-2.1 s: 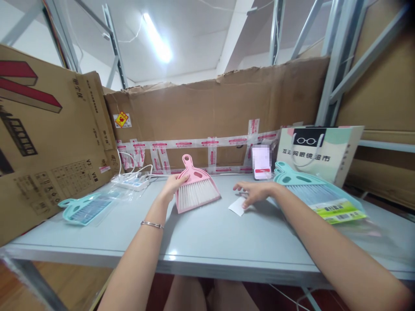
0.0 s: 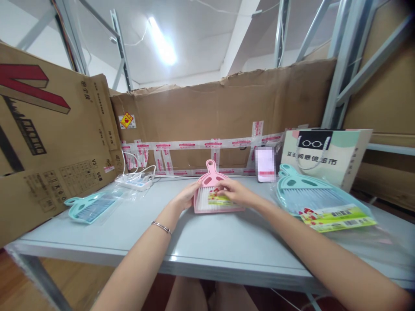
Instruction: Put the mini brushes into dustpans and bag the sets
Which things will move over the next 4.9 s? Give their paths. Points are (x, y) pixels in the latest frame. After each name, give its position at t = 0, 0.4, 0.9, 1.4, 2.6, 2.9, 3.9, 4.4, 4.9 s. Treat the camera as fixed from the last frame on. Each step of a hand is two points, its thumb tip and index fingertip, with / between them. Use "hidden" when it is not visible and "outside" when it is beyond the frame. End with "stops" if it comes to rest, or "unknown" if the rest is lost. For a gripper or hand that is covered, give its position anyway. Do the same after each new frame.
small pink dustpan: (217, 191) (214, 189) (215, 176) (214, 180) (219, 181) (212, 195) (217, 184) (218, 177) (214, 180)
small pink brush: (215, 184) (212, 181) (213, 170) (212, 173) (216, 176) (209, 188) (213, 177) (216, 171) (211, 173)
small green label card: (220, 199) (214, 196) (221, 181) (218, 183) (225, 181) (218, 192) (223, 182) (224, 180) (216, 184)
small clear plastic bag: (132, 194) (132, 194) (132, 194) (126, 196) (181, 193) (180, 186) (203, 171) (209, 170) (209, 173)
left hand: (205, 180)/(209, 182) (212, 191)/(210, 181) (207, 178)/(202, 171) (153, 196)/(151, 194) (186, 191)/(189, 193) (180, 183)/(180, 182) (212, 188)/(215, 191) (206, 176)/(206, 177) (207, 188)/(206, 179)
right hand: (218, 192)/(216, 191) (213, 188)/(219, 175) (218, 180)/(220, 176) (219, 181)/(220, 178) (223, 180)/(225, 176) (218, 189)/(216, 184) (218, 184)/(219, 180) (223, 179)/(224, 175) (227, 178)/(228, 177)

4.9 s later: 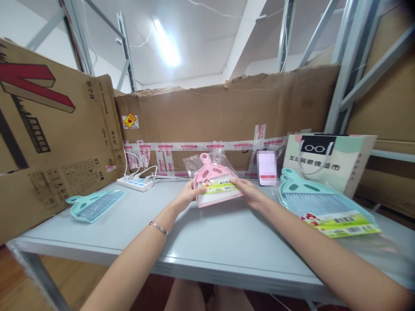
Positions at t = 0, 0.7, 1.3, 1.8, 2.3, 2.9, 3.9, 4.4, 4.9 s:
small pink dustpan: (216, 182) (214, 183) (215, 176) (212, 173) (211, 173) (206, 171) (206, 187) (203, 182) (229, 178)
small pink brush: (214, 175) (214, 177) (214, 171) (210, 168) (213, 168) (205, 165) (203, 179) (200, 175) (226, 174)
small green label card: (218, 187) (214, 184) (217, 176) (213, 174) (213, 180) (209, 176) (209, 186) (206, 178) (228, 177)
small clear plastic bag: (213, 175) (213, 180) (214, 178) (212, 174) (213, 180) (208, 173) (206, 189) (206, 182) (169, 170)
left hand: (210, 190)/(208, 181) (203, 190)/(201, 185) (203, 179)/(202, 189) (202, 181)/(202, 180) (198, 185)/(189, 165) (194, 183)/(188, 173) (198, 183)/(198, 179) (194, 175)/(185, 165) (156, 170)/(154, 174)
right hand: (229, 181)/(231, 180) (228, 190)/(224, 184) (230, 187)/(230, 183) (228, 181)/(226, 181) (222, 191)/(223, 177) (220, 192)/(215, 183) (226, 187)/(225, 189) (223, 185)/(223, 183) (243, 174)/(249, 170)

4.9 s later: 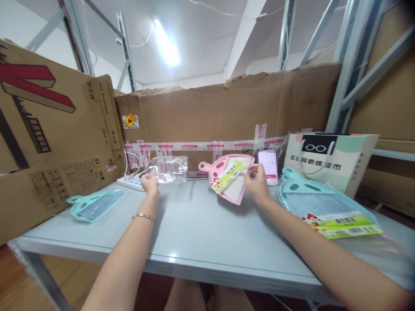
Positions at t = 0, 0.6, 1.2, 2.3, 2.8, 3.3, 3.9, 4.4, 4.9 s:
small pink dustpan: (229, 177) (232, 168) (203, 184) (173, 190) stops
small pink brush: (226, 174) (231, 164) (202, 177) (209, 199) stops
small green label card: (228, 177) (232, 198) stops
small clear plastic bag: (169, 169) (143, 175) hidden hidden hidden hidden hidden hidden hidden
teal dustpan: (319, 200) (319, 200) (319, 200) (319, 200) (319, 200) (246, 170) (216, 165) (221, 163) (210, 172)
teal brush: (315, 197) (315, 197) (315, 197) (315, 197) (315, 197) (245, 167) (215, 162) (220, 160) (209, 170)
clear plastic bag: (328, 210) (328, 210) (328, 210) (328, 210) (328, 210) (248, 176) (218, 167) (221, 168) (185, 169)
left hand: (156, 170)/(154, 173) (172, 164)/(165, 155) (194, 176)/(193, 168) (203, 187)/(206, 185) (298, 194)/(292, 193) (223, 161)/(226, 161) (196, 168)/(194, 169) (195, 164)/(193, 166) unknown
right hand: (243, 174)/(249, 169) (247, 167)/(255, 165) (206, 180)/(205, 169) (227, 180)/(223, 186) (230, 190)/(233, 203) (244, 168)/(238, 168) (225, 175)/(235, 174) (222, 173)/(227, 175) (218, 175)/(221, 173)

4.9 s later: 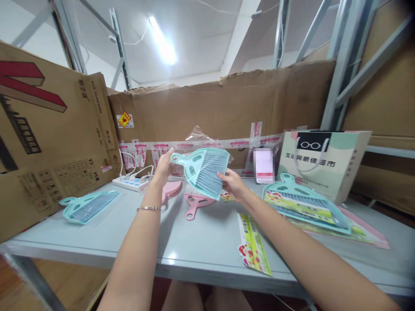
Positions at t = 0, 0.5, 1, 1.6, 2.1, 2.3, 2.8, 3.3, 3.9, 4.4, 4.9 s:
teal dustpan: (204, 171) (210, 171) (201, 171) (163, 155) (165, 186) (161, 185) stops
teal brush: (204, 168) (210, 168) (203, 168) (207, 168) (203, 192) (203, 192) (209, 193) (194, 192) stops
large green label card: (254, 245) (254, 245) (254, 245) (254, 245) (254, 245) (248, 242) (238, 209) (230, 209) stops
clear plastic bag: (180, 168) (150, 169) (139, 176) (139, 176) (139, 176) (139, 176) hidden hidden hidden hidden hidden
teal dustpan: (305, 204) (305, 204) (305, 204) (305, 204) (305, 204) (305, 204) (305, 204) (302, 202) (283, 197) (258, 181) (228, 172)
teal brush: (300, 194) (300, 194) (300, 194) (300, 194) (300, 194) (300, 194) (300, 194) (296, 193) (280, 191) (259, 177) (228, 170)
large green label card: (300, 207) (300, 207) (300, 207) (300, 207) (300, 207) (300, 207) (300, 207) (299, 207) (284, 204) (256, 201) (229, 201)
clear plastic bag: (309, 211) (309, 211) (309, 211) (309, 211) (309, 211) (309, 211) (309, 211) (304, 210) (287, 204) (257, 183) (226, 170)
right hand: (213, 174)/(216, 172) (220, 175)/(221, 173) (216, 173)/(218, 169) (213, 177)/(206, 175) (214, 182)/(201, 176) (240, 247)/(230, 217) (242, 198)/(226, 191) (295, 183)/(302, 186) (286, 180)/(286, 182) (261, 157)/(266, 163) (228, 150)/(233, 152)

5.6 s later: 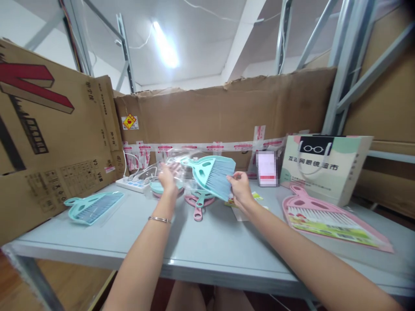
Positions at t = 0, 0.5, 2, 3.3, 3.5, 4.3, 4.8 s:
teal dustpan: (213, 175) (220, 174) (192, 172) (165, 184) stops
teal brush: (213, 173) (220, 172) (221, 169) (207, 193) stops
clear plastic bag: (182, 175) (149, 177) (149, 177) (149, 177) (149, 177) hidden hidden
large pink dustpan: (327, 219) (327, 219) (327, 219) (311, 212) (293, 190) (208, 169) (215, 169)
large pink brush: (318, 210) (318, 210) (318, 210) (305, 202) (291, 183) (205, 165) (211, 164)
large green label card: (331, 230) (331, 230) (331, 230) (312, 221) (296, 208) (217, 179) (227, 178)
clear plastic bag: (333, 230) (333, 230) (333, 230) (314, 225) (302, 210) (212, 172) (216, 168)
right hand: (228, 175)/(236, 175) (231, 171)/(238, 170) (221, 172)/(219, 165) (325, 205)/(331, 204) (311, 183)/(321, 180) (222, 177)/(229, 175) (224, 174)/(227, 174)

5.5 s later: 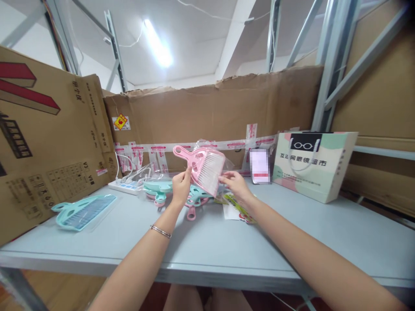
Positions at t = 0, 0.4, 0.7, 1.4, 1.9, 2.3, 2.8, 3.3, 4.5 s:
large pink dustpan: (206, 168) (209, 170) (214, 173) (229, 166) (215, 182) (189, 165) (197, 196) (198, 200) (188, 202)
large pink brush: (204, 166) (208, 167) (213, 170) (227, 163) (214, 175) (248, 158) (234, 171) hidden (220, 198)
clear plastic bag: (210, 164) (207, 156) (192, 162) (141, 170) (142, 180) stops
left hand: (194, 169)/(189, 185) (185, 158)/(184, 173) (168, 155)/(173, 162) (161, 165)/(137, 153) (203, 174)/(204, 163) (169, 156)/(176, 151) (190, 170)/(197, 161) (195, 174)/(204, 166) (198, 173)/(204, 170)
right hand: (218, 177)/(224, 175) (222, 171)/(233, 167) (226, 174)/(229, 168) (241, 169)/(245, 165) (213, 180)/(219, 163) (240, 163)/(249, 155) (233, 167)/(239, 156) unknown

